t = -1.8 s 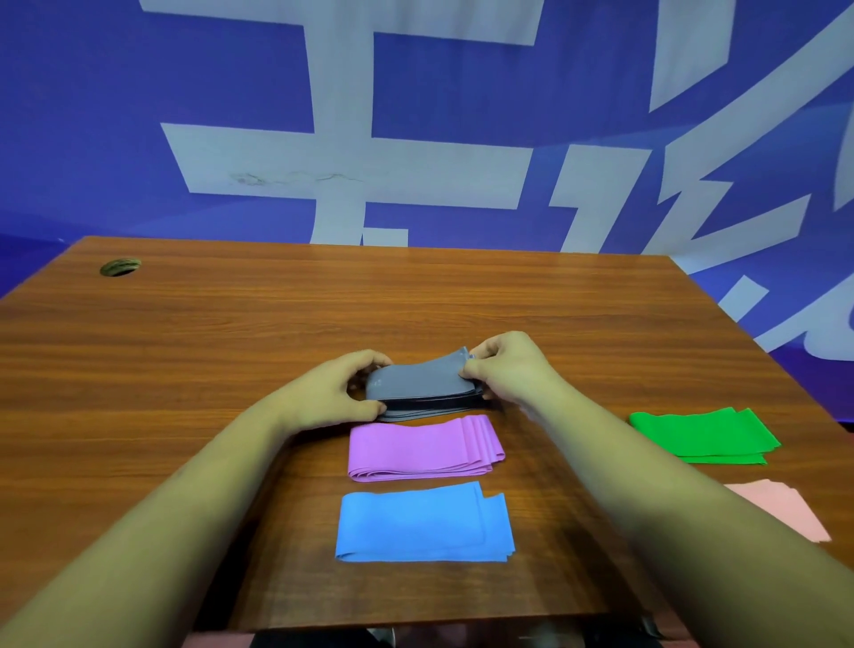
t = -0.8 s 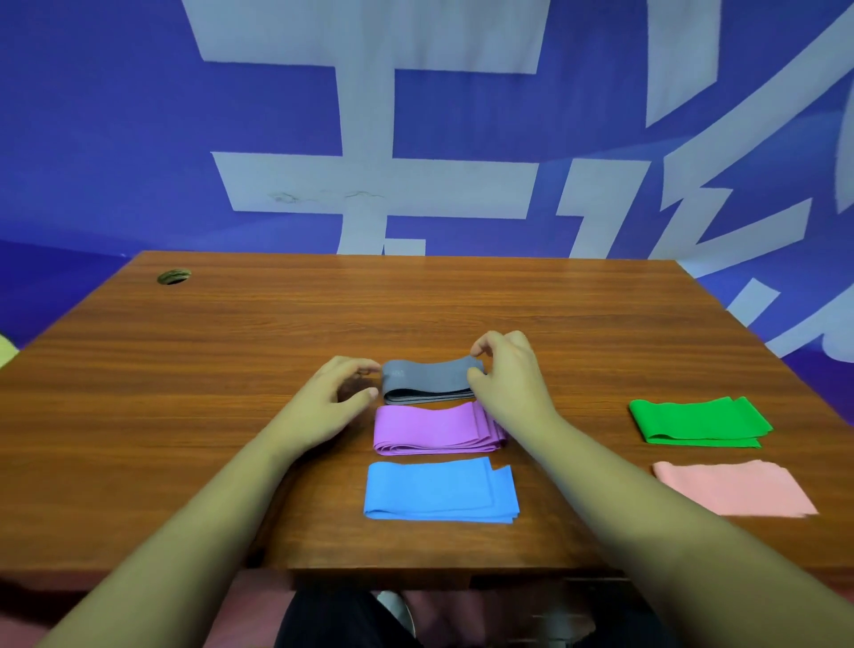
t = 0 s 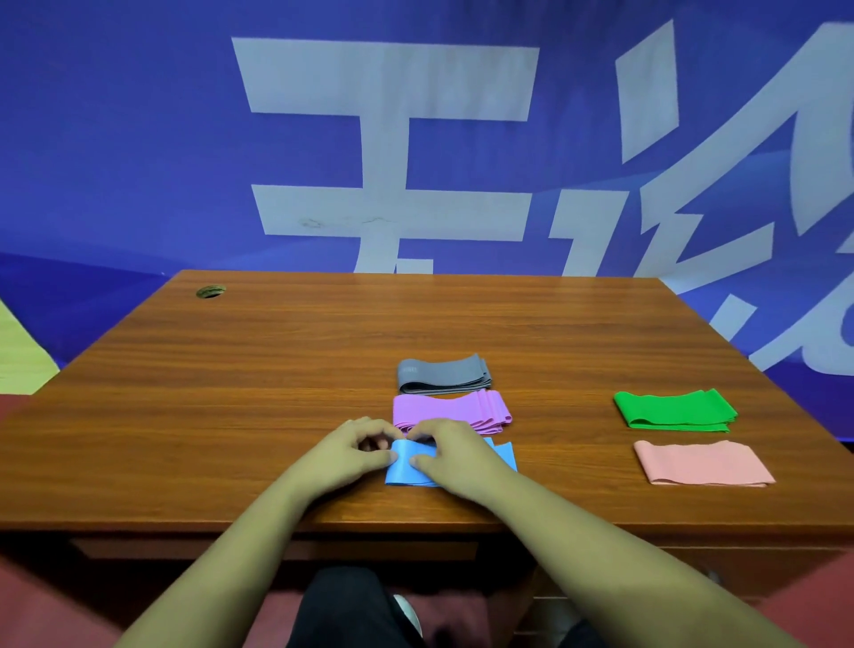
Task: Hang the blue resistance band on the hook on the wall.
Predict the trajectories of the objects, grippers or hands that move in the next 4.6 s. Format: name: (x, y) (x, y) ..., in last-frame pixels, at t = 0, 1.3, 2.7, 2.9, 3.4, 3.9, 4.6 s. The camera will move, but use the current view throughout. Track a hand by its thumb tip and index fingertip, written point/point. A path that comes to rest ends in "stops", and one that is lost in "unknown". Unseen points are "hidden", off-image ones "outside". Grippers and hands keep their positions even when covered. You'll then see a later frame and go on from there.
blue resistance band: (424, 461) (452, 335) outside outside outside outside outside
left hand: (395, 454)/(409, 438) (434, 325)/(443, 322) outside outside outside outside outside
right hand: (415, 452)/(406, 431) (472, 315)/(468, 313) outside outside outside outside outside

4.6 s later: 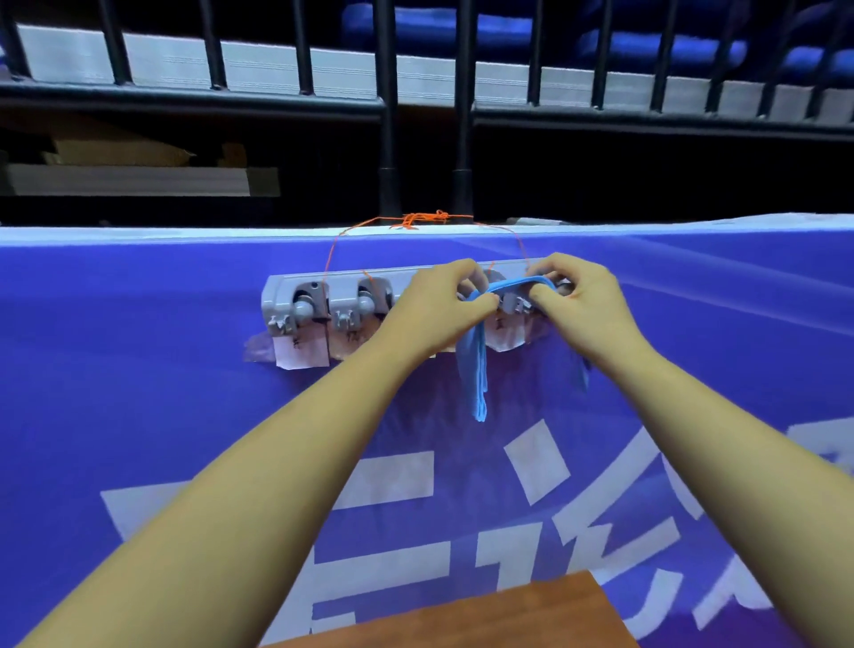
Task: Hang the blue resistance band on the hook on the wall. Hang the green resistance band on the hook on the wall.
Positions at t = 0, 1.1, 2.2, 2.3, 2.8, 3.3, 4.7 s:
blue resistance band: (514, 285) (537, 319) (541, 334) (546, 339) (539, 353) (531, 343) (531, 343)
left hand: (494, 300)/(488, 297) (521, 300)/(521, 291) (534, 313)/(537, 288) (534, 312)/(539, 290) (535, 312)/(537, 299) (477, 445)/(482, 442) outside
right hand: (534, 292)/(524, 284) (560, 315)/(555, 312) (550, 310)/(544, 297) (548, 309)/(542, 299) (552, 300)/(538, 298) (563, 447)/(559, 439) outside

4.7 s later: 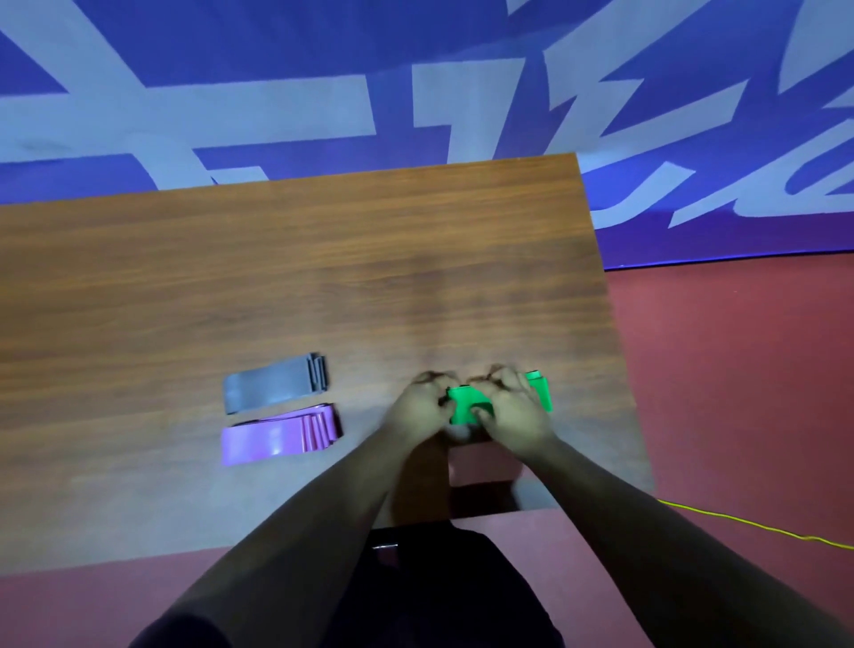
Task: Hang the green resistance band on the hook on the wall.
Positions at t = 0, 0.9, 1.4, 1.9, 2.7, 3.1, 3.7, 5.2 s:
green resistance band: (474, 401) (470, 404) (404, 304) (166, 62) hidden hidden hidden hidden
left hand: (448, 405)/(455, 389) (453, 406)/(462, 396) (387, 297)/(380, 285) outside unknown
right hand: (476, 413)/(471, 382) (475, 415)/(471, 405) (409, 297)/(413, 289) outside unknown

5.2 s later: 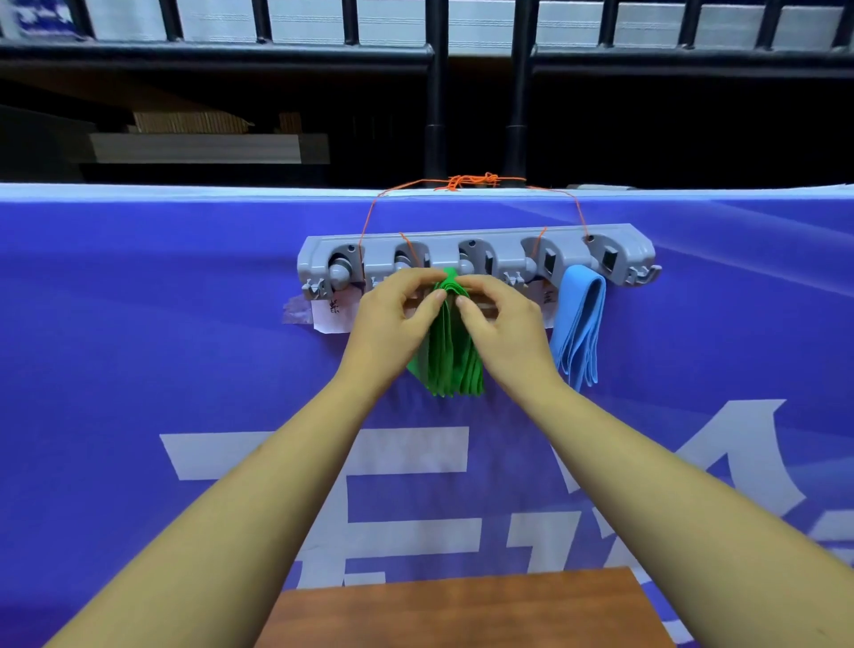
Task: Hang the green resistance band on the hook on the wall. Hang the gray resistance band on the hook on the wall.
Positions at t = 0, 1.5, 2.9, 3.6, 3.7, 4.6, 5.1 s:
gray resistance band: hidden outside (330, 614) (285, 391) (287, 349) (403, 266) (511, 240)
green resistance band: (450, 337) hidden (434, 355) stops
left hand: (440, 294)/(448, 275) outside outside/(298, 604) (247, 424)/(251, 395) (246, 379)/(251, 353) (369, 277)/(369, 266) (484, 250)/(473, 250)
right hand: (462, 300)/(454, 282) outside (339, 597)/(341, 600) (280, 425)/(288, 402) (281, 376)/(287, 358) (390, 271)/(390, 268) (514, 240)/(504, 246)

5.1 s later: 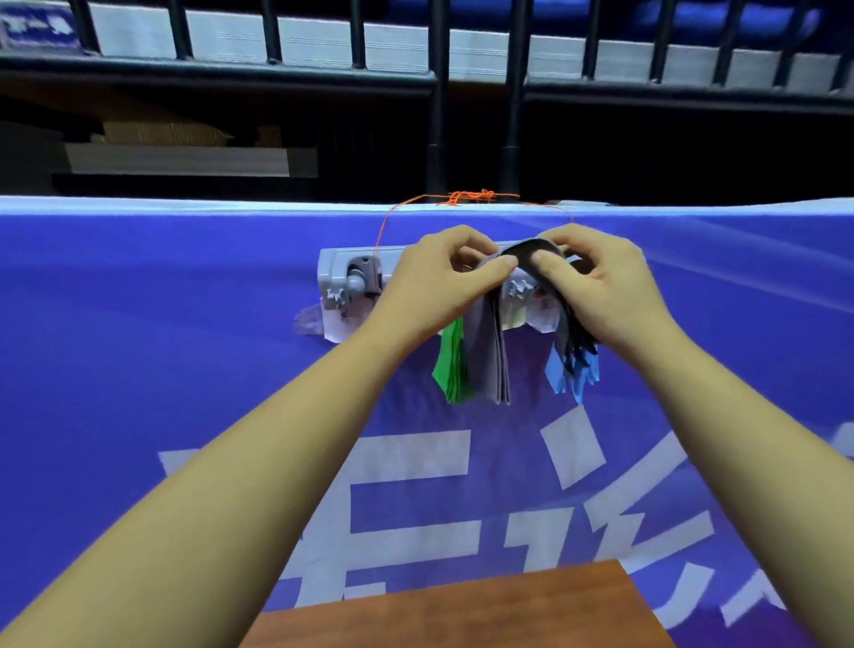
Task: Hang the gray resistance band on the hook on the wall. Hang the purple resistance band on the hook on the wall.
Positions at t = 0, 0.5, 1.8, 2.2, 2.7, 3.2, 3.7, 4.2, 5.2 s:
gray resistance band: (523, 251) (527, 285) (518, 332) (513, 334) (529, 340) stops
left hand: (513, 260)/(499, 260) (537, 284)/(522, 269) (521, 290)/(523, 277) (521, 298)/(522, 279) (490, 365)/(502, 351) outside outside outside outside
right hand: (537, 251)/(528, 257) (561, 280)/(548, 288) (542, 297)/(534, 281) (549, 302)/(540, 292) (568, 386)/(565, 360) outside/(513, 625) outside outside outside

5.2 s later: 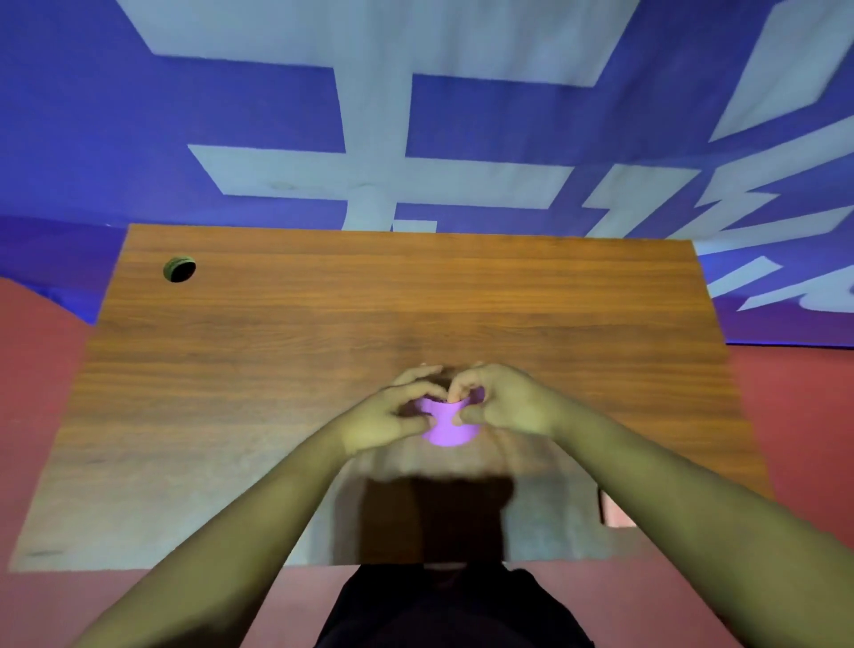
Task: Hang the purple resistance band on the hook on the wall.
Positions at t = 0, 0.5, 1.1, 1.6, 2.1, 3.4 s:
purple resistance band: (448, 422) (491, 315) (542, 125) outside hidden outside
left hand: (431, 427)/(452, 403) (504, 357)/(498, 292) (618, 113)/(589, 65) outside unknown
right hand: (460, 421)/(452, 409) (527, 310)/(516, 302) (578, 187)/(589, 62) outside unknown

